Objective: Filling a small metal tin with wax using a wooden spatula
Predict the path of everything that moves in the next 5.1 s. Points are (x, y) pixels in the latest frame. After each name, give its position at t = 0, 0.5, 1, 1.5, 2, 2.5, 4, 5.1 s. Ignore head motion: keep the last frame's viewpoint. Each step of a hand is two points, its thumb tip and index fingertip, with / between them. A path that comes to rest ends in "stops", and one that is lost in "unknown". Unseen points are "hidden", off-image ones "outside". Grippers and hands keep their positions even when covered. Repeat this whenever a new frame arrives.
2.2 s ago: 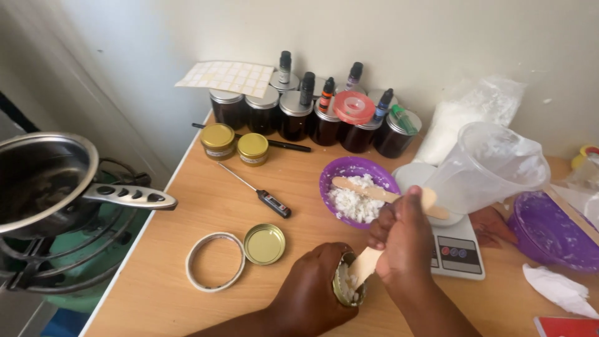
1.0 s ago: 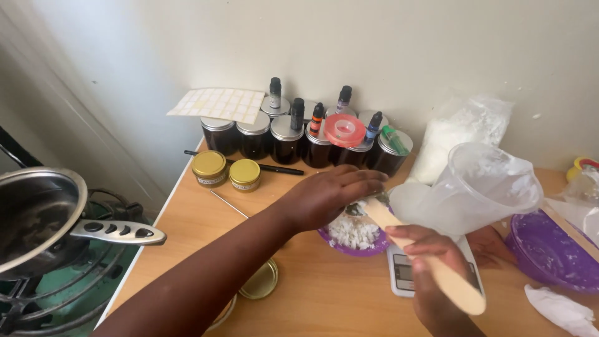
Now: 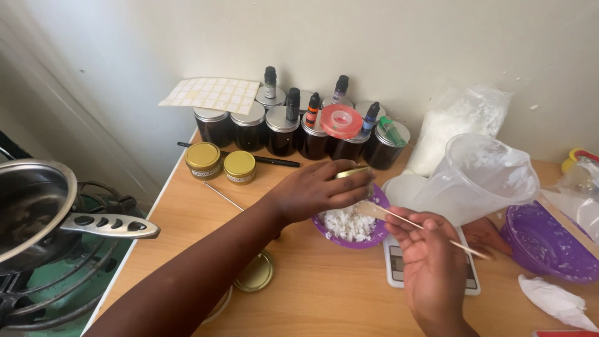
small open gold metal tin: (354, 180) (343, 172) (337, 161) (342, 182) (354, 181) (346, 280) (333, 296) (333, 296)
wooden spatula: (426, 230) (425, 239) (418, 238) (414, 242) (416, 242) (396, 234) (281, 168) (292, 186)
wooden spatula: (379, 213) (379, 213) (379, 213) (379, 213) (379, 213) (379, 213) (385, 216) (353, 219)
left hand: (345, 183)/(366, 186) (329, 181)/(356, 169) (316, 179)/(343, 147) (331, 194)/(348, 158) (339, 192)/(367, 187) (347, 318)/(338, 261) (279, 139)/(277, 146) (258, 157)/(278, 179)
right hand: (426, 224)/(411, 220) (419, 236)/(411, 233) (409, 233)/(401, 233) (410, 248)/(403, 241) (408, 237)/(401, 236) (390, 240)/(389, 217) (407, 233)/(394, 225) (358, 281)/(360, 224)

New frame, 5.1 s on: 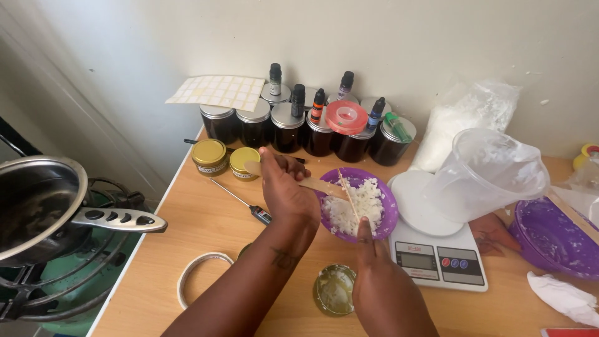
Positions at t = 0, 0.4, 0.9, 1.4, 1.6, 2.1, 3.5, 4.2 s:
wooden spatula: (296, 181) (300, 178) (316, 192) (314, 190) (305, 184) (302, 179) (312, 192) (304, 186)
wooden spatula: (357, 213) (372, 219) (353, 220) (352, 223) (367, 212) (379, 218) (357, 217) (359, 222)
left hand: (263, 151)/(282, 173) (260, 150)/(275, 173) (285, 159)/(299, 186) (284, 156)/(297, 184) (271, 151)/(285, 180) (264, 143)/(286, 162) (286, 162)/(290, 190) (268, 157)/(275, 183)
right hand: (362, 275)/(364, 219) (383, 275)/(380, 222) (358, 275)/(360, 220) (353, 278)/(360, 222) (372, 267)/(376, 218) (387, 255)/(388, 217) (361, 268)/(365, 217) (369, 279)/(367, 223)

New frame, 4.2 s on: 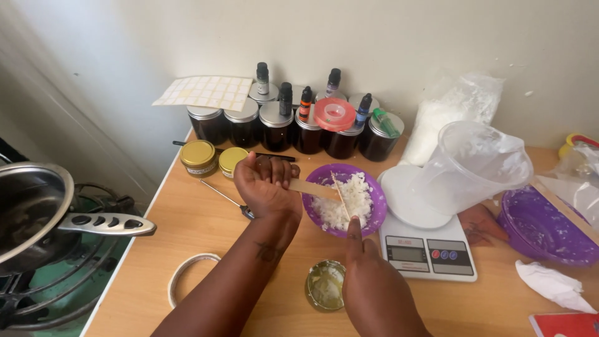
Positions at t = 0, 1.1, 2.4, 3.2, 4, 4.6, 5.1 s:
wooden spatula: (292, 184) (295, 183) (333, 205) (310, 183) (301, 178) (314, 177) (312, 180)
wooden spatula: (349, 218) (352, 212) (377, 215) (402, 206) (393, 224) (394, 221) (398, 218)
left hand: (255, 157)/(263, 182) (257, 155)/(268, 183) (308, 166)/(307, 200) (276, 143)/(285, 177) (265, 143)/(275, 176) (288, 130)/(297, 139) (283, 134)/(295, 164)
right hand: (361, 274)/(357, 218) (355, 264)/(359, 215) (381, 216)/(394, 248) (405, 225)/(421, 235) (424, 261)/(398, 231) (411, 234)/(405, 244) (413, 233)/(409, 244)

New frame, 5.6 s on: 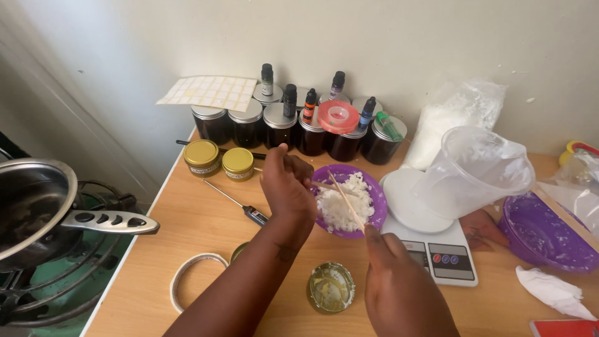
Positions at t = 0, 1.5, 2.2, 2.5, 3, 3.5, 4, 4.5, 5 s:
wooden spatula: (301, 181) (307, 176) (317, 173) (308, 175) (330, 182) (306, 171) (330, 188) (310, 175) (305, 173)
wooden spatula: (358, 219) (374, 208) (360, 202) (389, 209) (379, 200) (392, 217) (380, 201) (399, 210) (384, 211)
left hand: (285, 147)/(284, 177) (278, 128)/(286, 154) (266, 139)/(291, 160) (275, 138)/(286, 160) (323, 153)/(307, 177) (285, 144)/(281, 160) (309, 154)/(301, 169) (288, 146)/(287, 161) (283, 146)/(283, 155)
right hand: (375, 265)/(366, 224) (387, 249)/(383, 211) (378, 254)/(373, 207) (400, 246)/(396, 209) (397, 216)/(378, 201) (416, 234)/(403, 246) (393, 222)/(394, 231) (421, 239)/(413, 236) (413, 261)/(394, 220)

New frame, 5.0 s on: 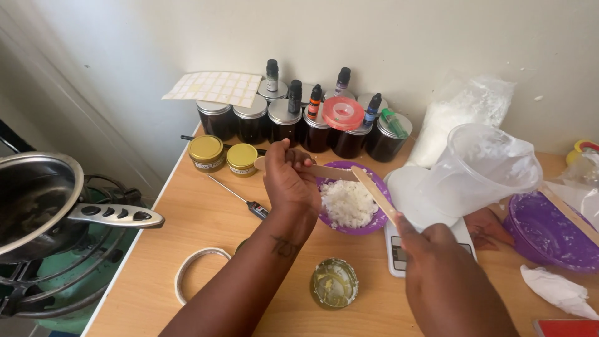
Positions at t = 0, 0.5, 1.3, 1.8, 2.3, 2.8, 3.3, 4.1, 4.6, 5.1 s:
small open gold metal tin: (334, 284) (334, 284) (334, 284) (334, 284) (334, 284) (334, 284) (336, 286) (328, 286) (325, 292) (338, 333)
wooden spatula: (309, 169) (312, 172) (332, 181) (328, 180) (313, 172) (312, 180) stops
wooden spatula: (387, 209) (373, 212) (403, 192) (414, 210) (431, 198) (486, 213) (399, 263) (353, 293) (352, 300) (351, 312)
left hand: (286, 142)/(286, 151) (291, 148)/(287, 175) (322, 164)/(301, 181) (328, 172)/(305, 184) (300, 154)/(290, 148) (314, 184)/(279, 186) (343, 314)/(324, 251) (360, 322)/(323, 266) (346, 327)/(319, 276) outside/(336, 298)
right hand: (416, 259)/(397, 218) (395, 248)/(382, 216) (422, 212)/(405, 197) (442, 215)/(419, 211) (452, 207)/(457, 204) (561, 187)/(535, 190) (454, 227)/(420, 239) (363, 336)/outside unknown

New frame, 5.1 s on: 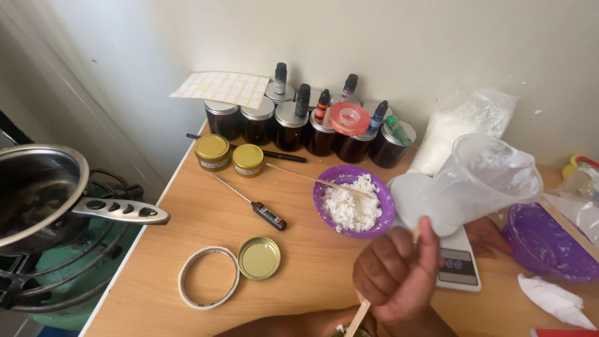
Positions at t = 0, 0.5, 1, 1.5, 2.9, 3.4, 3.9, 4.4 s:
small open gold metal tin: (348, 331) (341, 269) (338, 269) (336, 271) (337, 280) (327, 279) (347, 308) (335, 283)
wooden spatula: (362, 311) (400, 277) (382, 284) (378, 279) (378, 303) (380, 290) (397, 277) (385, 305)
left hand: outside/(344, 298) (340, 306)/(348, 251) (348, 301)/(340, 251) (342, 303)/(344, 252) (351, 312)/(347, 262) (334, 315)/(344, 265) outside/(351, 280) (345, 321)/(347, 267)
right hand: (435, 218)/(420, 264) (485, 300)/(423, 305) (438, 317)/(398, 316) (425, 291)/(391, 303) (409, 326)/(389, 329) (392, 291)/(394, 313) (417, 264)/(425, 278) (380, 295)/(383, 319)

